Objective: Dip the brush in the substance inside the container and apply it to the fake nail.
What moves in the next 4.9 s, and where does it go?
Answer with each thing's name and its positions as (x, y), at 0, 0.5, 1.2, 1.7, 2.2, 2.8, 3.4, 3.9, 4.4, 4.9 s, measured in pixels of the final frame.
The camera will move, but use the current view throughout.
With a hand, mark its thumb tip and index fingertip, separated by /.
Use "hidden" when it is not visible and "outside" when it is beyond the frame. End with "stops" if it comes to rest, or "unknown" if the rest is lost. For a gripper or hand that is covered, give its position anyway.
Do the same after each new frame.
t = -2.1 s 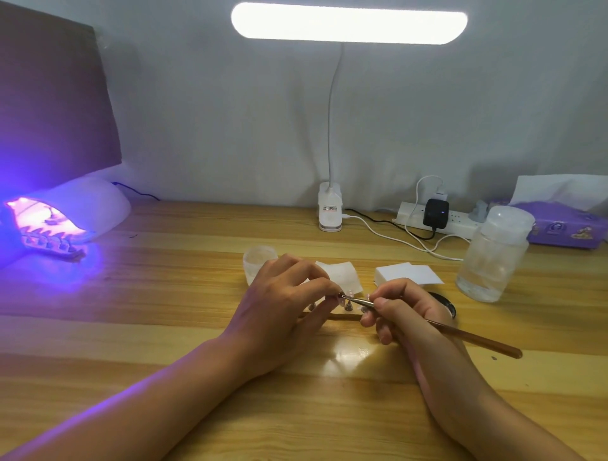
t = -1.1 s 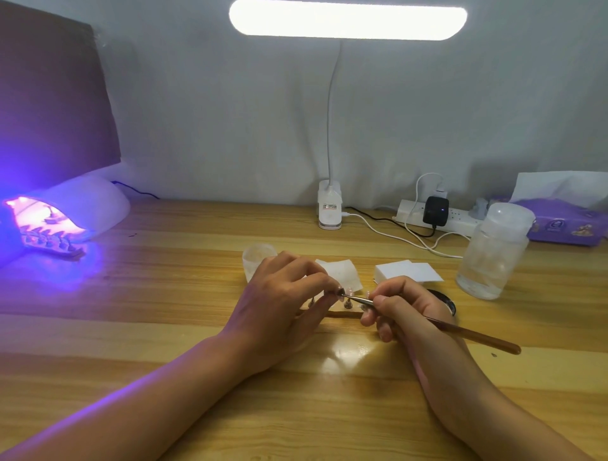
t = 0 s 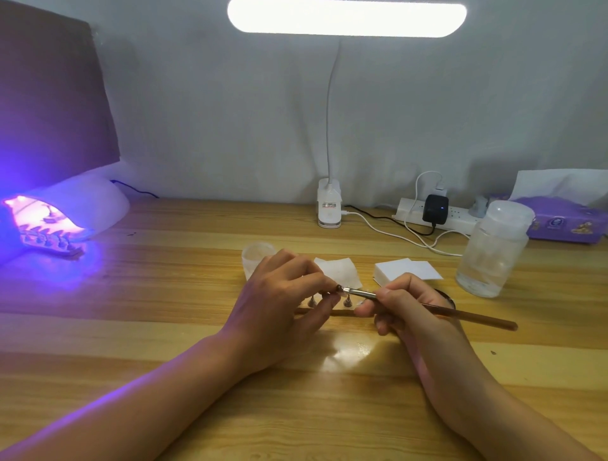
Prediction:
brown-handled nail brush: (427, 308) (430, 310) (432, 312) (430, 315) (428, 308) (428, 309) (429, 311) (430, 315) (431, 311) (442, 309)
right hand: (375, 290)/(380, 299) (378, 294)/(379, 305) (372, 301)/(371, 291) (370, 303)/(366, 297) (376, 289)/(372, 295) (379, 289)/(375, 295) (374, 294)/(373, 292) (371, 301)/(370, 296) (376, 290)/(375, 291) (387, 290)/(387, 290)

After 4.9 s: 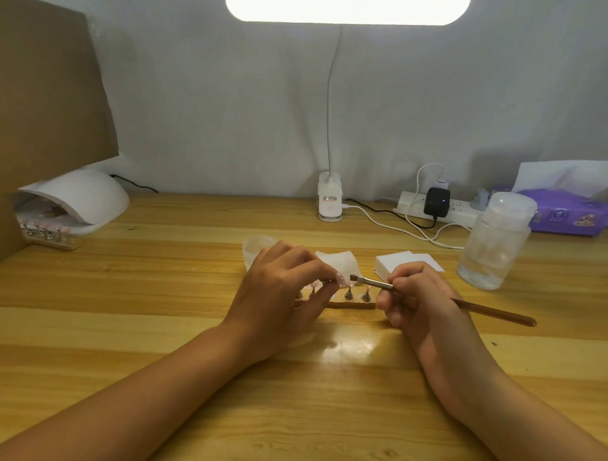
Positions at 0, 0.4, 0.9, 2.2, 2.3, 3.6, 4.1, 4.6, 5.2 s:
brown-handled nail brush: (444, 300) (431, 300) (429, 301) (429, 302) (428, 302) (428, 306) (436, 302) stops
right hand: (388, 282)/(389, 282) (379, 277)/(378, 282) (376, 280)/(373, 285) (378, 286)/(369, 283) (379, 286)/(368, 282) (370, 291)/(365, 286) (376, 285)/(376, 280) (380, 281)/(371, 283) (381, 283)/(373, 288)

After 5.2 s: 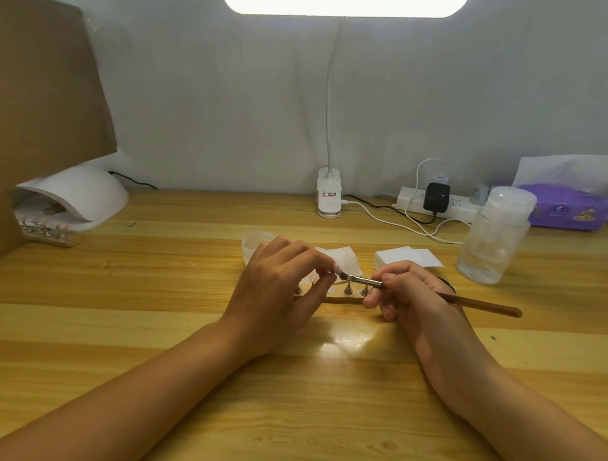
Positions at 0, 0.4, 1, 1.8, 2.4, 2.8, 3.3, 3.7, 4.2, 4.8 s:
brown-handled nail brush: (430, 295) (428, 291) (430, 292) (414, 290) (392, 316) (396, 313) (394, 314) (393, 314) (387, 319) (389, 310)
wooden nail holder strip: (335, 298) (335, 298) (335, 298) (335, 298) (335, 298) (335, 298) (332, 297) (335, 303) (341, 309) (340, 306)
pink fake nail on a metal stand: (336, 270) (336, 271) (334, 274) (339, 275) (349, 289) (354, 288) (353, 290) (353, 293) (349, 298) (360, 293)
left hand: (331, 274)/(333, 268) (329, 273)/(330, 270) (331, 273)/(331, 271) (333, 276)/(335, 273) (347, 291)/(342, 272) (340, 303)/(336, 263) (334, 301)/(327, 275) (333, 305)/(327, 289) (342, 308)/(334, 291) (337, 305)/(330, 290)
right hand: (380, 278)/(372, 282) (375, 269)/(369, 272) (382, 270)/(370, 274) (377, 268)/(373, 269) (342, 306)/(359, 263) (349, 302)/(365, 263) (346, 305)/(358, 266) (345, 306)/(354, 266) (347, 313)/(353, 267) (358, 306)/(361, 264)

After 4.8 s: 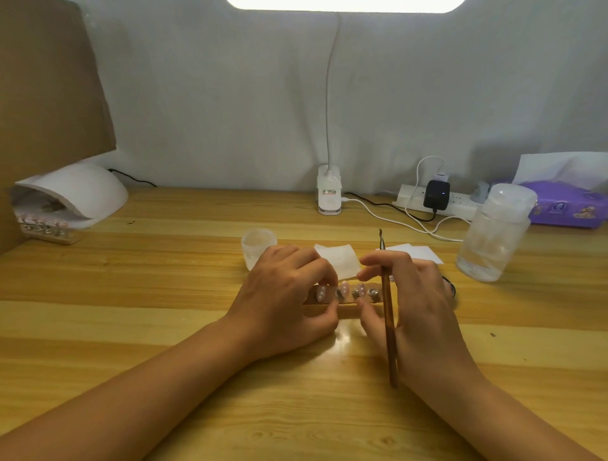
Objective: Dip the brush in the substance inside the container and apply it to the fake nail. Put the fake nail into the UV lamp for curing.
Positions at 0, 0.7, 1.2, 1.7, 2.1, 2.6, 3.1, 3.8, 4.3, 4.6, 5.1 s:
brown-handled nail brush: (389, 307) (383, 314) (389, 306) (394, 300) (409, 295) (402, 299) (397, 305) (390, 314) (209, 325) (90, 276) (94, 260)
wooden nail holder strip: (340, 303) (332, 293) (340, 302) (339, 298) (330, 295) stops
wooden nail holder strip: (47, 235) (47, 235) (47, 235) (47, 235) (47, 235) (47, 235) (47, 231) (157, 256) (172, 254) stops
left hand: (336, 303)/(330, 287) (329, 294)/(327, 284) (337, 302)/(335, 286) (336, 297)/(334, 278) (308, 262)/(306, 245) (85, 247)/(61, 251) (79, 226)/(56, 248) (177, 268)/(147, 274) (82, 246)/(54, 236) (73, 223)/(46, 217) (74, 216)/(46, 208)
right hand: (358, 303)/(361, 261) (347, 308)/(352, 268) (357, 300)/(360, 262) (351, 289)/(364, 257) (374, 276)/(377, 254) (364, 309)/(364, 281) unknown

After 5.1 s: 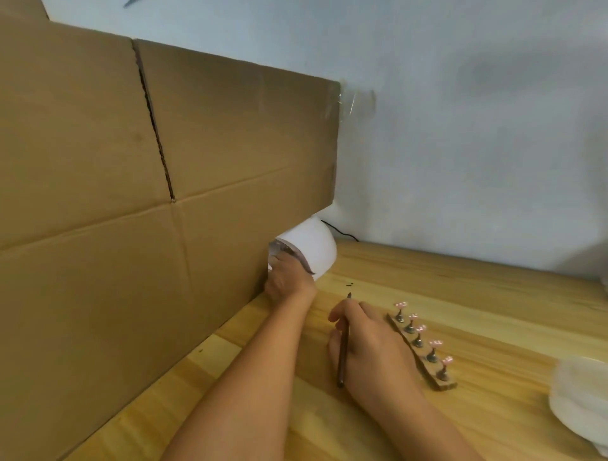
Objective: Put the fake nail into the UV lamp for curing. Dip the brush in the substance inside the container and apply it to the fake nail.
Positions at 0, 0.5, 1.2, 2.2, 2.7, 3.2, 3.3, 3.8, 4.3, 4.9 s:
brown-handled nail brush: (345, 339) (347, 340) (349, 339) (391, 455) outside outside outside hidden hidden hidden
wooden nail holder strip: (420, 350) (420, 350) (420, 350) (420, 350) (420, 350) (420, 350) (420, 350) (434, 344) (482, 348) (546, 384)
wooden nail holder strip: hidden hidden hidden (310, 315) (312, 305) (377, 327) (377, 326) (421, 341) (471, 346) (515, 374)
left hand: (299, 267)/(280, 257) (285, 250)/(279, 252) (291, 271)/(288, 252) (338, 366)/(331, 330) (337, 313)/(299, 301) (414, 361)/(350, 312) (407, 345)/(351, 312) (468, 383)/(392, 320) (487, 359)/(437, 312) outside
right hand: (333, 327)/(329, 312) (337, 324)/(332, 313) (337, 326)/(334, 317) (370, 448)/(347, 386) unknown

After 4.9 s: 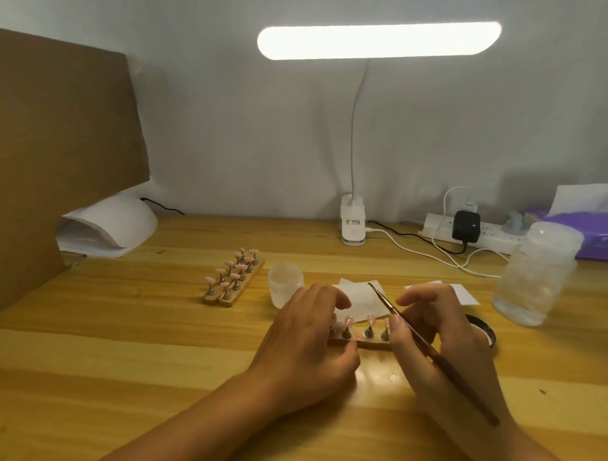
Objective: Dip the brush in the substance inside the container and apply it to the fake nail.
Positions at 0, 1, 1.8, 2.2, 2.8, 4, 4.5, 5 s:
brown-handled nail brush: (433, 354) (413, 360) (465, 355) (457, 354) (458, 354) (461, 348) (431, 360) (443, 392)
small translucent jar: (285, 284) (285, 284) (285, 284) (285, 284) (285, 284) (285, 284) (286, 284) (352, 328)
left hand: (360, 342)/(355, 306) (353, 333)/(354, 325) (351, 329)/(355, 324) (353, 330)/(356, 323) (353, 327)/(356, 321) (302, 297)/(284, 255) (303, 290)/(270, 255) (364, 357)/(351, 287)
right hand: (384, 318)/(397, 309) (372, 337)/(375, 309) (398, 326)/(397, 331) (391, 325)/(393, 332) (392, 326)/(393, 335) (405, 313)/(398, 318) (385, 341)/(369, 322) (386, 361)/(399, 353)

